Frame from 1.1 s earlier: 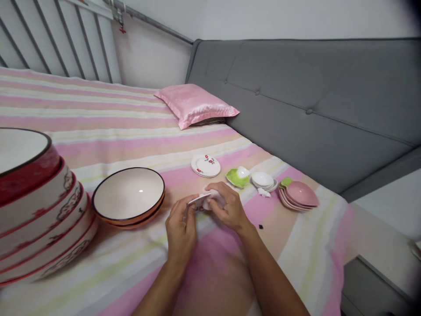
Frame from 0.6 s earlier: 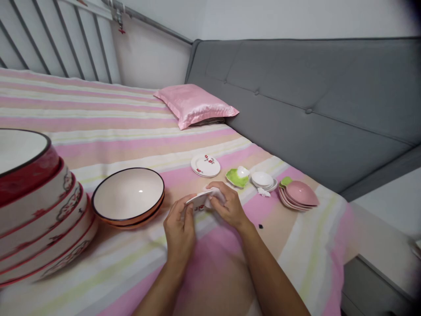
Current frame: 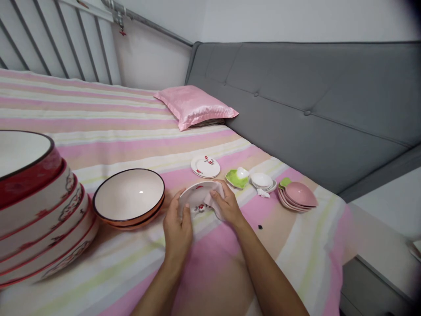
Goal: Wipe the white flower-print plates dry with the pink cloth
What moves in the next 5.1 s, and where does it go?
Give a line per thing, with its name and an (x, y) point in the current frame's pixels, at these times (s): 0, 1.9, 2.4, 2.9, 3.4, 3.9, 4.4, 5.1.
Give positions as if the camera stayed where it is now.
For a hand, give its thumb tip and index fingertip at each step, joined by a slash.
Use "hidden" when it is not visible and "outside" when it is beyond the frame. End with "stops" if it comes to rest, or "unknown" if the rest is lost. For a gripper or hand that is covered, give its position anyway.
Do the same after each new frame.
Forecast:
white flower-print plate: (199, 198) (214, 197) (215, 200) (215, 200) (206, 203) (209, 202) (218, 198) (216, 198)
pink cloth: (213, 202) (221, 194) (235, 187) (239, 201) (230, 194) (212, 203) (229, 209) (219, 212)
right hand: (212, 190)/(211, 184) (222, 182)/(216, 184) (238, 179)/(234, 171) (214, 197)/(208, 191) (207, 201)/(198, 195) (207, 207)/(195, 206) (224, 193)/(216, 189) (212, 202)/(203, 200)

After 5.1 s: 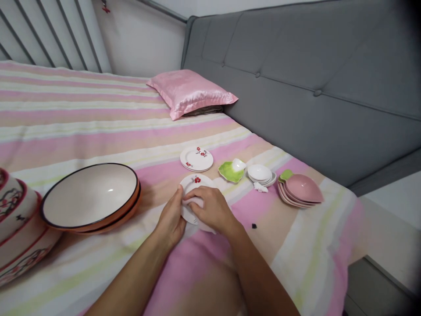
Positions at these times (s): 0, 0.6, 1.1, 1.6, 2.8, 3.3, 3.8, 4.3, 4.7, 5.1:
white flower-print plate: (198, 197) (202, 198) (199, 202) (202, 199) (199, 198) (189, 189) (197, 191) (193, 190) (195, 190) (190, 188)
pink cloth: (201, 214) (215, 190) (196, 185) (214, 198) (211, 197) (213, 202) (216, 186) (204, 183) (212, 196) (216, 197)
left hand: (185, 185)/(195, 183) (189, 185)/(199, 181) (189, 185)/(198, 178) (191, 186)/(201, 179) (185, 185)/(196, 179) (168, 181)/(178, 174) (196, 188)/(196, 176) (198, 189)/(201, 179) (195, 188)/(197, 178) (184, 182)/(187, 178)
right hand: (193, 203)/(183, 200) (222, 180)/(217, 172) (200, 185)/(190, 173) (218, 181)/(213, 169) (213, 179)/(208, 168) (208, 183)/(205, 178) (218, 180)/(212, 166) (206, 185)/(194, 170) (209, 179)/(203, 167) (214, 175)/(207, 172)

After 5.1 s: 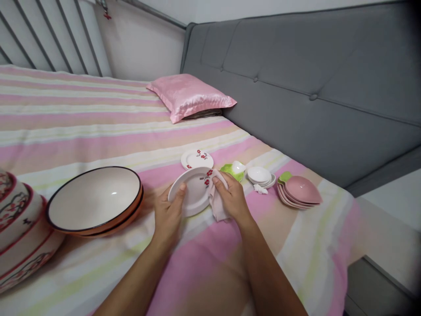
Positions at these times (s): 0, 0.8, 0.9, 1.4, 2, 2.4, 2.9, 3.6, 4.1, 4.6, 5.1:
white flower-print plate: (193, 190) (181, 180) (181, 180) (189, 183) (203, 186) (204, 186) (186, 182) (194, 191) (198, 193) (195, 195) (201, 195)
pink cloth: (218, 199) (209, 220) (207, 221) (216, 206) (222, 214) (224, 215) (214, 211) (221, 189) (212, 181) (203, 194) (217, 188)
left hand: (187, 184)/(189, 180) (171, 179)/(174, 175) (170, 179)/(173, 175) (183, 187)/(185, 176) (206, 201)/(177, 165) (178, 177)/(191, 173) (184, 183)/(179, 173) (200, 193)/(197, 188) (208, 199)/(203, 207) (204, 204)/(202, 209) (209, 202)/(205, 207)
right hand: (216, 178)/(209, 174) (196, 203)/(206, 212) (195, 206)/(208, 214) (216, 177)/(203, 190) (227, 182)/(219, 161) (226, 185)/(221, 160) (218, 196)/(206, 170) (224, 179)/(219, 165) (211, 184)/(202, 173) (200, 192)/(192, 185) (215, 180)/(209, 173)

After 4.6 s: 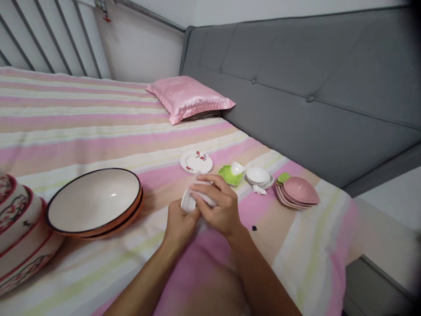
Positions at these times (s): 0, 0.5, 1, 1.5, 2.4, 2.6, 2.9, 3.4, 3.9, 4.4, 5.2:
white flower-print plate: (195, 197) (200, 196) (199, 193) (198, 195) (182, 186) (178, 185) (177, 184) (183, 187) (191, 195) (183, 187) (178, 185)
pink cloth: (203, 195) (216, 190) (195, 200) (218, 194) (218, 208) (217, 211) (217, 219) (221, 192) (205, 177) (213, 200) (217, 224)
left hand: (204, 205)/(201, 211) (208, 203)/(205, 208) (204, 208)/(206, 207) (207, 200)/(205, 202) (184, 185)/(177, 176) (181, 184)/(173, 174) (180, 183)/(172, 174) (188, 186)/(180, 178) (199, 194)/(195, 185) (186, 185)/(179, 175) (183, 183)/(175, 174)
right hand: (199, 193)/(192, 186) (214, 181)/(208, 174) (187, 206)/(178, 201) (215, 178)/(212, 172) (207, 187)/(205, 184) (205, 194)/(201, 190) (199, 212)/(194, 209) (223, 176)/(223, 168) (213, 185)/(202, 173) (213, 191)/(202, 180) (207, 211)/(199, 212)

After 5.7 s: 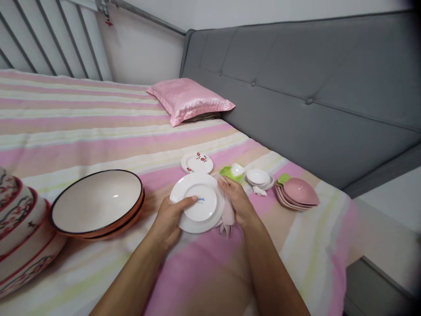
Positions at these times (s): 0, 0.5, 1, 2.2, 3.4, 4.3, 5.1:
white flower-print plate: (197, 203) (202, 200) (201, 185) (196, 194) (197, 192) (190, 187) (205, 199)
pink cloth: (227, 213) (225, 220) (214, 223) (201, 194) (190, 198) (214, 207) (225, 190)
left hand: (200, 197)/(197, 186) (194, 191)/(200, 183) (210, 198)/(202, 187) (204, 207)/(203, 202) (201, 209)/(203, 204) (191, 192)/(186, 187) (215, 205)/(209, 185)
right hand: (217, 181)/(213, 178) (211, 191)/(208, 183) (212, 183)/(209, 175) (201, 201)/(192, 186) (189, 204)/(182, 201) (214, 178)/(213, 169) (220, 179)/(218, 166)

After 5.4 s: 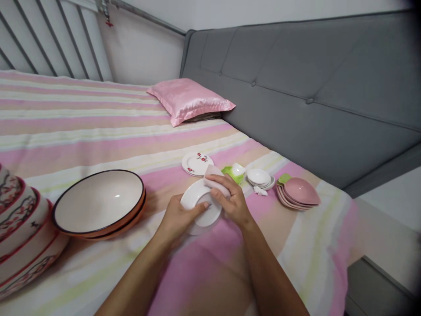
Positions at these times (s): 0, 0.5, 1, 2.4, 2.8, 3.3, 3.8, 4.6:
white flower-print plate: (201, 203) (191, 188) (178, 177) (192, 185) (187, 179) (184, 178) (202, 186) (186, 195)
pink cloth: (216, 182) (220, 186) (209, 181) (194, 202) (201, 191) (224, 194) (224, 215) (203, 187)
left hand: (212, 202)/(208, 194) (194, 185)/(189, 176) (170, 177)/(172, 167) (178, 184)/(196, 177) (163, 177)/(178, 165) (158, 176)/(169, 165) (175, 178)/(190, 174) (161, 180)/(186, 173)
right hand: (213, 189)/(207, 177) (214, 185)/(211, 168) (203, 195)/(199, 175) (191, 204)/(184, 193) (198, 203)/(192, 194) (219, 182)/(214, 178) (217, 188)/(214, 186) (204, 192)/(202, 174)

